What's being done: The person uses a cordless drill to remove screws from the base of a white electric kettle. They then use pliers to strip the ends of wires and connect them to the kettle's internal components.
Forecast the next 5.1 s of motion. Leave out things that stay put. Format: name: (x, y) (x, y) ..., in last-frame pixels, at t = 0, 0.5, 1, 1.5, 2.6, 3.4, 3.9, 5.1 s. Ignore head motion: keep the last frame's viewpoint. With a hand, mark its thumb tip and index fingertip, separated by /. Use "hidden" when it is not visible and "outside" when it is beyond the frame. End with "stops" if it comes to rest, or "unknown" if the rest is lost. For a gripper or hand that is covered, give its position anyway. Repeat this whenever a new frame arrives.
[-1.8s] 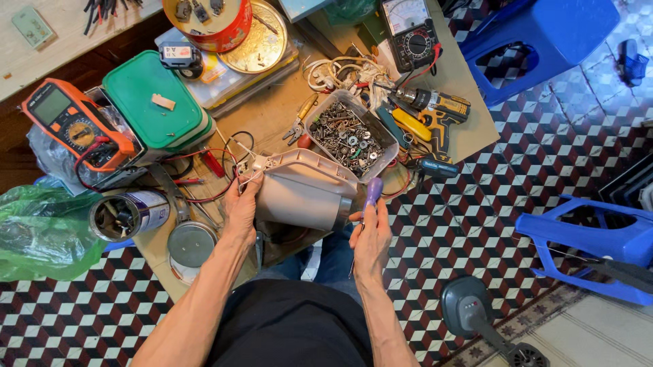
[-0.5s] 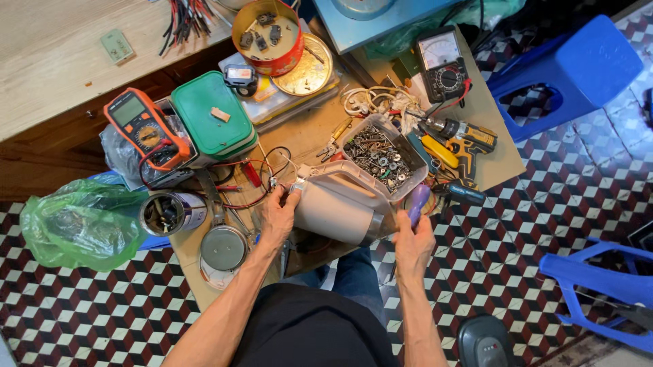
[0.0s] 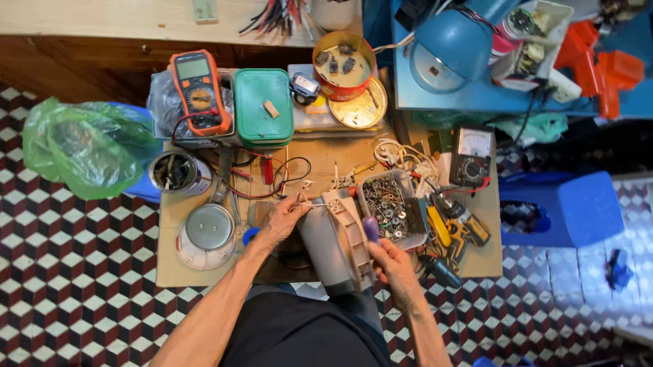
white electric kettle: (335, 243) (362, 229) (360, 208) (356, 206) (363, 222) (354, 236) (357, 233) (371, 231)
purple-handled screwdriver: (371, 234) (370, 192) (374, 173) (379, 172) (400, 224) (425, 227) (410, 196) (410, 196)
left hand: (313, 202)/(317, 194) (348, 204)/(340, 191) (340, 181)/(344, 169) (339, 178)/(342, 170) (358, 192)/(339, 176) (348, 205)/(328, 193) (344, 210)/(321, 196) (381, 208)/(325, 192)
right hand: (369, 249)/(364, 250) (376, 194)/(373, 182) (372, 169)/(370, 164) (375, 171)/(370, 166) (390, 229)/(395, 211) (421, 228)/(423, 218) (435, 204)/(440, 185) (480, 250)/(482, 251)

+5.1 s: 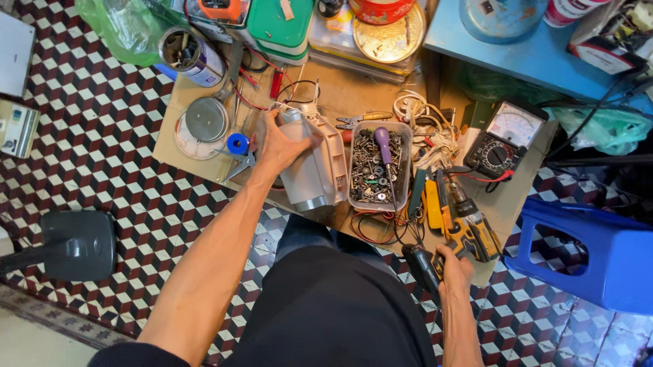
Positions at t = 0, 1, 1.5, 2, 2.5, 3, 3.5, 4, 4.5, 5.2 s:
yellow and black cordless drill: (471, 232) (540, 241) (511, 227) (511, 221) (510, 219) (508, 223) (439, 257) (411, 272) (372, 268) (373, 258)
left hand: (325, 137)/(277, 102) (335, 210)/(328, 156) (333, 206)/(326, 156) (333, 204)/(326, 156) (333, 203)/(325, 156) (333, 203)/(325, 156) (329, 180)/(310, 160) (332, 176)/(278, 132) (316, 177)/(263, 135) (314, 177)/(262, 134)
right hand: (439, 237)/(444, 240) (485, 245)/(492, 224) (465, 234)/(473, 220) (458, 224)/(465, 210) (454, 221)/(464, 208) (453, 225)/(463, 217) (424, 277)/(428, 254) (415, 301)/(403, 282) (386, 295)/(378, 272) (379, 282)/(368, 269)

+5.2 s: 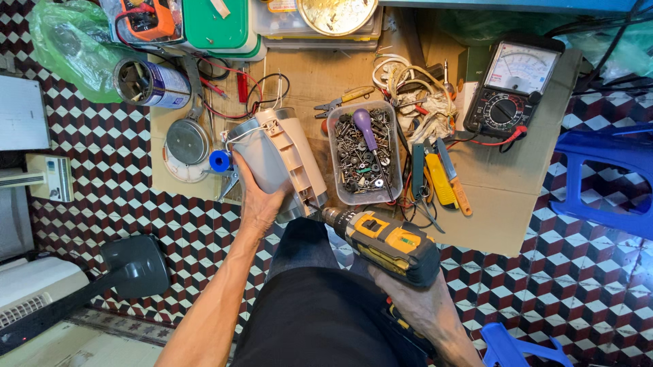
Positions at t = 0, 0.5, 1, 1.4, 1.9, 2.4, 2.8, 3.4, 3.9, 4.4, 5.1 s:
white electric kettle: (273, 163) (273, 163) (273, 162) (283, 162) (281, 155) (281, 155) (281, 154) (277, 152) (277, 149) (238, 149) (262, 163)
yellow and black cordless drill: (388, 245) (390, 243) (375, 239) (377, 214) (399, 206) (403, 206) (407, 201) (404, 209) (395, 209) (306, 244) (443, 212)
left hand: (294, 182)/(229, 150) (294, 182)/(228, 150) (297, 181)/(231, 148) (305, 176)/(235, 140) (305, 170)/(237, 134) (304, 171)/(238, 135) (305, 169)/(239, 134) (303, 167)/(237, 130) (296, 167)/(234, 133) (265, 149)/(208, 116) (219, 119)/(235, 118)
right hand: (385, 283)/(371, 272) (382, 283)/(373, 272) (370, 270)/(372, 242) (368, 249)/(366, 215) (391, 235)/(388, 211) (389, 233)/(391, 213) (397, 229)/(395, 207) (402, 220)/(394, 196) (392, 215)/(383, 187) (326, 252)/(306, 207) (404, 239)/(414, 209)

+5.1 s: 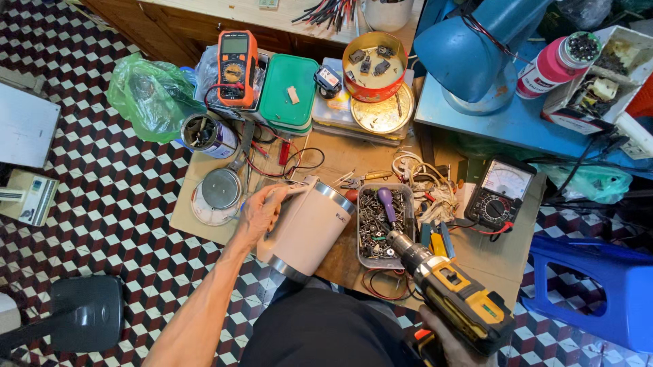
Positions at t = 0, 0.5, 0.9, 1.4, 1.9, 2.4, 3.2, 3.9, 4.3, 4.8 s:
yellow and black cordless drill: (457, 297) (445, 287) (430, 276) (417, 261) (420, 267) (432, 268) (428, 259) (405, 220) stops
left hand: (284, 190)/(289, 190) (292, 193)/(292, 191) (307, 214)/(301, 201) (327, 221)/(316, 203) (344, 229)/(326, 207) (349, 230)/(328, 207) (350, 229)/(329, 207) (350, 225)/(331, 202) stops
right hand: (423, 317)/(432, 291) (417, 309)/(426, 284) (410, 309)/(409, 280) (395, 284)/(397, 270) (406, 292)/(405, 275) (417, 293)/(418, 274) (410, 288)/(413, 264) (408, 236)/(396, 202) (414, 233)/(401, 198) (416, 238)/(404, 194)

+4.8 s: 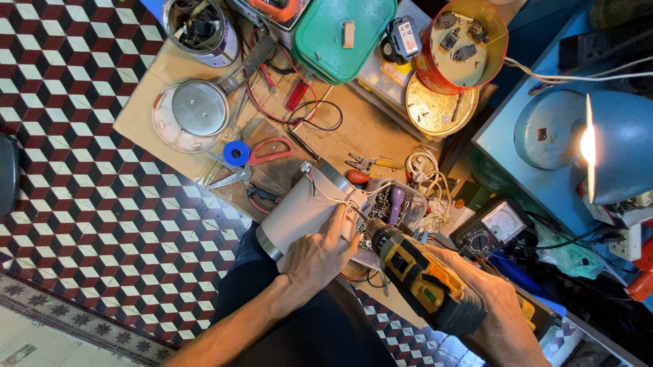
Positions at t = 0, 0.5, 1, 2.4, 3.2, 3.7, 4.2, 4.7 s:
white electric kettle: (308, 213) (307, 216) (308, 219) (272, 189) (314, 226) (311, 218) stops
yellow and black cordless drill: (424, 279) (421, 278) (421, 284) (424, 312) (431, 320) (414, 292) (401, 293) (410, 302)
left hand: (354, 239)/(338, 202) (355, 243)/(337, 205) (354, 243)/(338, 206) (268, 138)/(264, 123) (347, 242)/(337, 199) (351, 237)/(339, 202) stops
right hand: (426, 302)/(430, 247) (434, 293)/(425, 238) (437, 294)/(425, 241) (395, 321)/(417, 301) (400, 329)/(416, 305) (392, 311)/(396, 288) (383, 318)/(394, 291) (389, 323)/(398, 295)

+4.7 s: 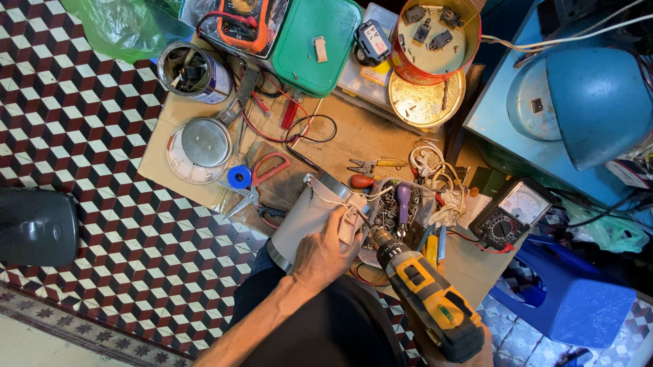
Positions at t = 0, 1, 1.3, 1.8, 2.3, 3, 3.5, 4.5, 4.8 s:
white electric kettle: (314, 224) (314, 223) (315, 219) (316, 217) (316, 219) (316, 223) (313, 222) (285, 191) (278, 193)
yellow and black cordless drill: (428, 298) (419, 292) (413, 272) (415, 267) (418, 270) (414, 272) (533, 322) (467, 293) (466, 294)
left hand: (361, 238)/(342, 205) (358, 237)/(342, 204) (359, 237)/(343, 205) (361, 234)/(344, 199) (360, 233)/(344, 201) (359, 235)/(345, 203) (298, 199)/(285, 176) (263, 154)/(262, 147) (260, 156)/(256, 150)
right hand: (410, 322)/(414, 292) (453, 292)/(421, 240) (445, 280)/(421, 227) (444, 272)/(418, 216) (453, 269)/(418, 219) (438, 272)/(415, 225) (483, 312)/(495, 293) (436, 286)/(430, 292) (434, 286)/(427, 299)

